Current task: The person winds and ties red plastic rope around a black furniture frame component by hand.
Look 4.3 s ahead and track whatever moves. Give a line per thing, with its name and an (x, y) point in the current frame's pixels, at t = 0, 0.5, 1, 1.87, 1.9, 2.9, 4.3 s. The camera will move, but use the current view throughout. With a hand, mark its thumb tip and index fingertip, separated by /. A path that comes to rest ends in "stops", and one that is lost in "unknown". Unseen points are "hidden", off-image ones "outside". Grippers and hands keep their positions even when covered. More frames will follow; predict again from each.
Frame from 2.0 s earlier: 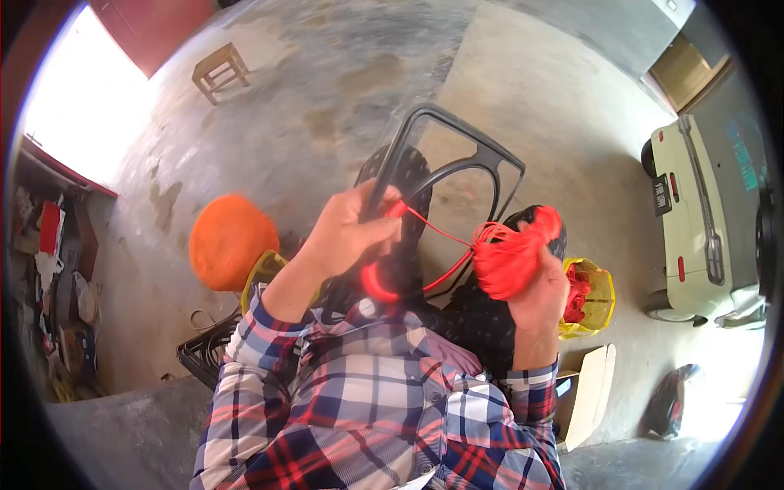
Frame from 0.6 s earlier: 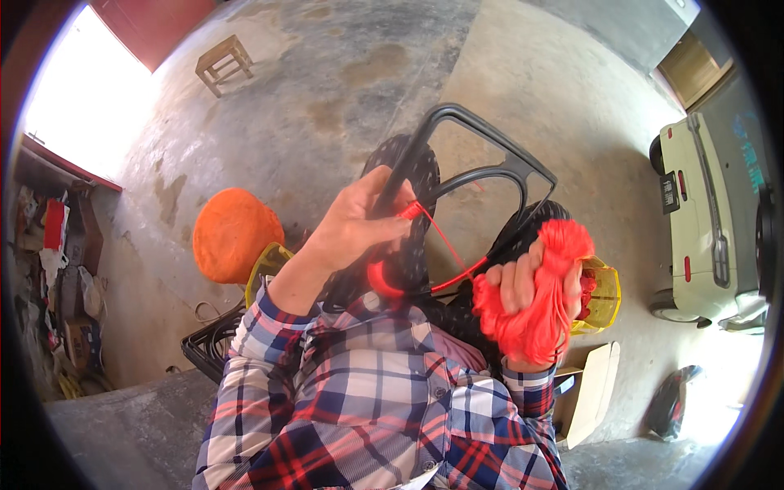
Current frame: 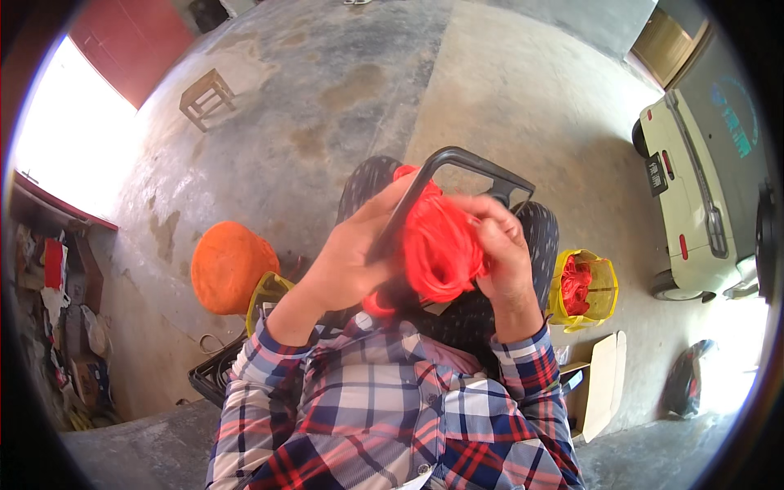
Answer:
black plastic frame: (451, 208) (451, 225) (445, 213) (465, 238) (465, 241) (419, 219) (462, 259)
red plastic rope bundle: (435, 239) (444, 212) (470, 292) (453, 249) (455, 248) (475, 270) (461, 268)
left hand: (410, 261)/(428, 213) (402, 278)/(413, 250) (398, 253)/(407, 215) (415, 287)/(449, 241) (415, 293)/(452, 250) (366, 238)/(372, 209) (408, 250)/(433, 243)
right hand: (477, 219)/(455, 209) (482, 213)/(457, 201) (506, 297)/(458, 276) (484, 223)/(460, 215) (477, 218)/(454, 208) (521, 246)/(487, 234) (485, 217)/(427, 213)

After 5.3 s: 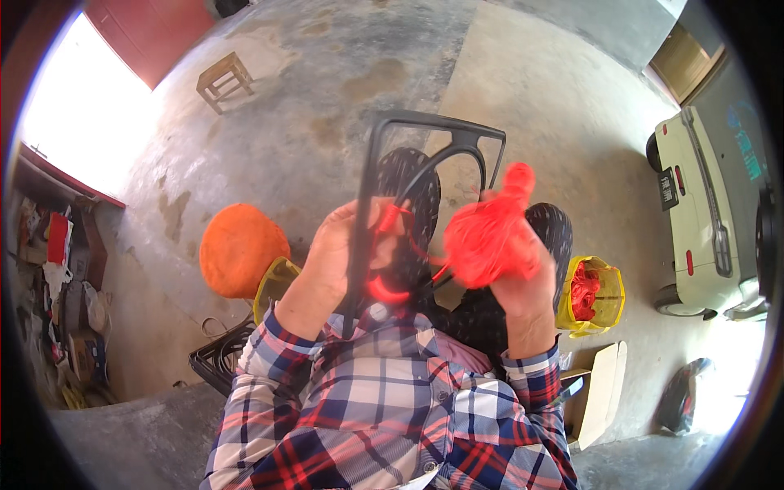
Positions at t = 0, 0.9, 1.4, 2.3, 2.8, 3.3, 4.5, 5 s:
black plastic frame: (425, 202) (497, 270) (440, 206) (466, 223) (489, 264) (440, 211) (488, 243) (437, 210)
red plastic rope bundle: (494, 233) (493, 285) (591, 300) (458, 238) (484, 272) (582, 302) (489, 240) (574, 308)
left hand: (368, 199)/(395, 200) (455, 247)/(475, 264) (380, 210)/(396, 199) (433, 215)/(453, 224) (432, 227)/(452, 256) (397, 215)/(407, 202) (430, 224)/(454, 249) (395, 208)/(400, 189)
right hand: (518, 212)/(507, 209) (509, 234)/(468, 210) (623, 255)/(609, 272) (469, 222)/(475, 190) (525, 220)/(471, 198) (649, 274)/(617, 279) (520, 212)/(484, 190) (630, 269)/(593, 270)

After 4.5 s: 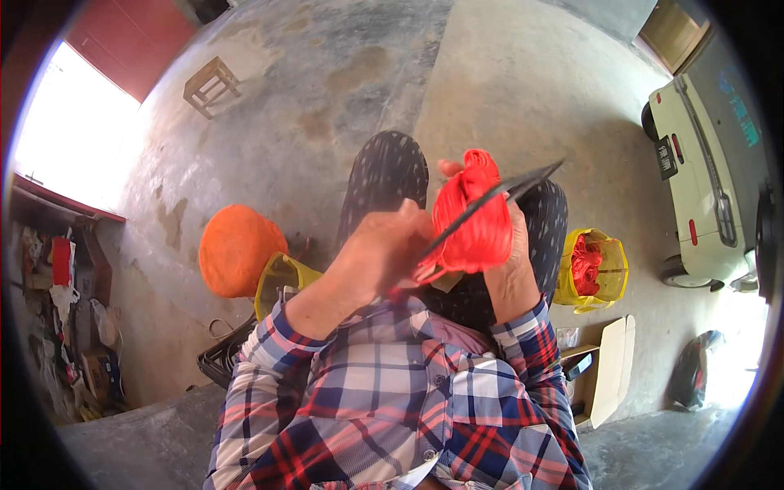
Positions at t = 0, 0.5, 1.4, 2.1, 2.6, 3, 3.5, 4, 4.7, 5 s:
black plastic frame: (468, 220) (415, 191) (472, 234) (430, 195) (441, 199) (479, 240) (429, 194) (418, 185) (470, 212) (443, 198)
red plastic rope bundle: (473, 218) (566, 283) (446, 264) (539, 263) (448, 220) (462, 254) (547, 253) (472, 224) (465, 203) (512, 231)
left hand: (406, 206)/(434, 229) (371, 193)/(377, 174) (439, 222)/(444, 216) (386, 208)/(397, 189) (413, 195)/(433, 201) (423, 222)/(449, 221) (387, 197)/(396, 187) (366, 182)/(383, 178) (402, 207)/(440, 232) (401, 206)/(413, 196)
right hand: (502, 186)/(465, 167) (624, 239)/(582, 241) (476, 206)/(436, 202) (608, 235)/(559, 237) (451, 203)/(451, 171) (483, 203)/(435, 189) (575, 208)/(533, 206) (490, 212)/(468, 177) (499, 188)/(467, 166) (570, 229)/(532, 202)

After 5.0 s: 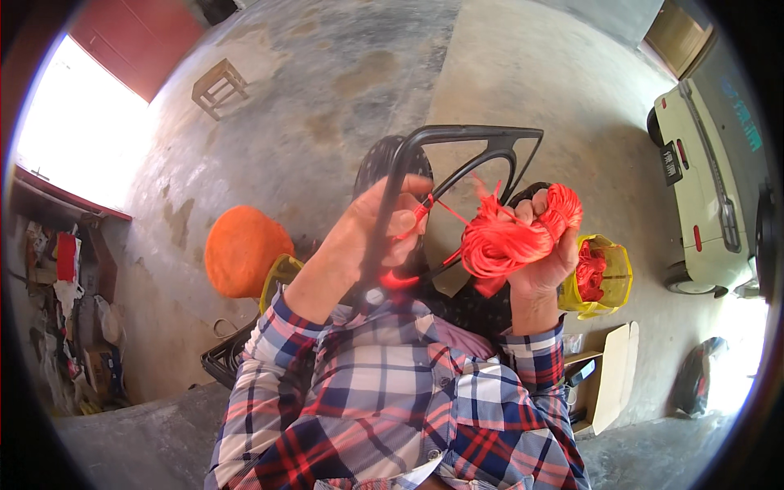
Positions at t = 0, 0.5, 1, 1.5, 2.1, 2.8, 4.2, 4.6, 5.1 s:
black plastic frame: (448, 202) (419, 189) (464, 210) (443, 198) (399, 192) (466, 212) (451, 200) (489, 244) (427, 192)
red plastic rope bundle: (517, 235) (563, 212) (441, 241) (510, 234) (630, 306) (443, 249) (446, 223) (468, 253) (577, 272)
left hand: (408, 209)/(419, 200) (365, 187)/(381, 176) (414, 208)/(437, 210) (362, 190)/(415, 206) (348, 190)/(355, 166) (416, 213)/(439, 205) (430, 207)/(448, 208) (433, 214)/(456, 231) (384, 194)/(395, 181)
right hand: (575, 234)/(537, 206) (600, 197)/(581, 173) (499, 208)/(471, 187) (552, 210)/(520, 189) (667, 266)/(644, 278) (491, 216)/(466, 199) (475, 202)/(473, 194) (509, 209)/(456, 178) (624, 230)/(601, 240)

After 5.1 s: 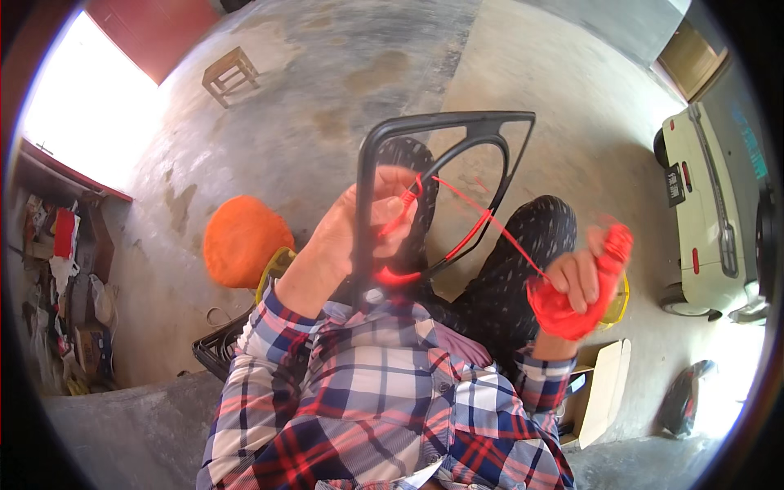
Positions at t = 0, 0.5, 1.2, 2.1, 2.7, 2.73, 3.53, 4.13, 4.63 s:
black plastic frame: (441, 196) (442, 194) (488, 227) (461, 206) (490, 223) (490, 217) (451, 197) (490, 225) (447, 201)
red plastic rope bundle: (581, 287) (523, 243) (477, 209) (466, 252) (476, 191) (481, 197) (473, 255) (486, 228) (506, 271)
left hand: (399, 194)/(409, 182) (394, 183)/(410, 185) (424, 198)/(459, 228) (424, 200)/(444, 203) (427, 209)/(460, 233) (424, 210)/(459, 228) (393, 186)/(423, 195) (433, 201)/(452, 225) (406, 199)/(417, 179)
right hand: (628, 249)/(606, 257) (551, 246)/(535, 208) (532, 206)/(501, 184) (480, 233)/(481, 196) (535, 207)/(508, 178) (536, 207)/(515, 179) (488, 236)/(473, 202) (521, 199)/(482, 171) (579, 237)/(514, 238)

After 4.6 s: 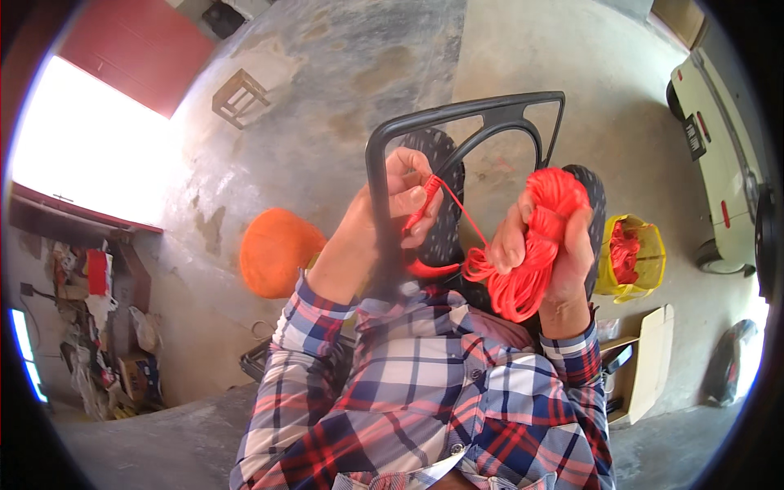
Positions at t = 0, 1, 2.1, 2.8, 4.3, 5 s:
black plastic frame: (463, 184) (457, 181) (486, 187) (453, 177) (441, 175) (508, 201)
red plastic rope bundle: (530, 245) (544, 207) (527, 200) (532, 201) (589, 232) (476, 233)
left hand: (421, 187)/(431, 166) (421, 173)/(439, 176) (420, 178)/(464, 197) (405, 173)/(427, 164) (405, 180)/(412, 166) (448, 191)/(472, 194)
right hand: (598, 201)/(534, 211) (592, 173)/(560, 174) (572, 189)/(544, 166) (557, 187)/(536, 158) (616, 208)/(589, 192) (549, 199)/(470, 167)

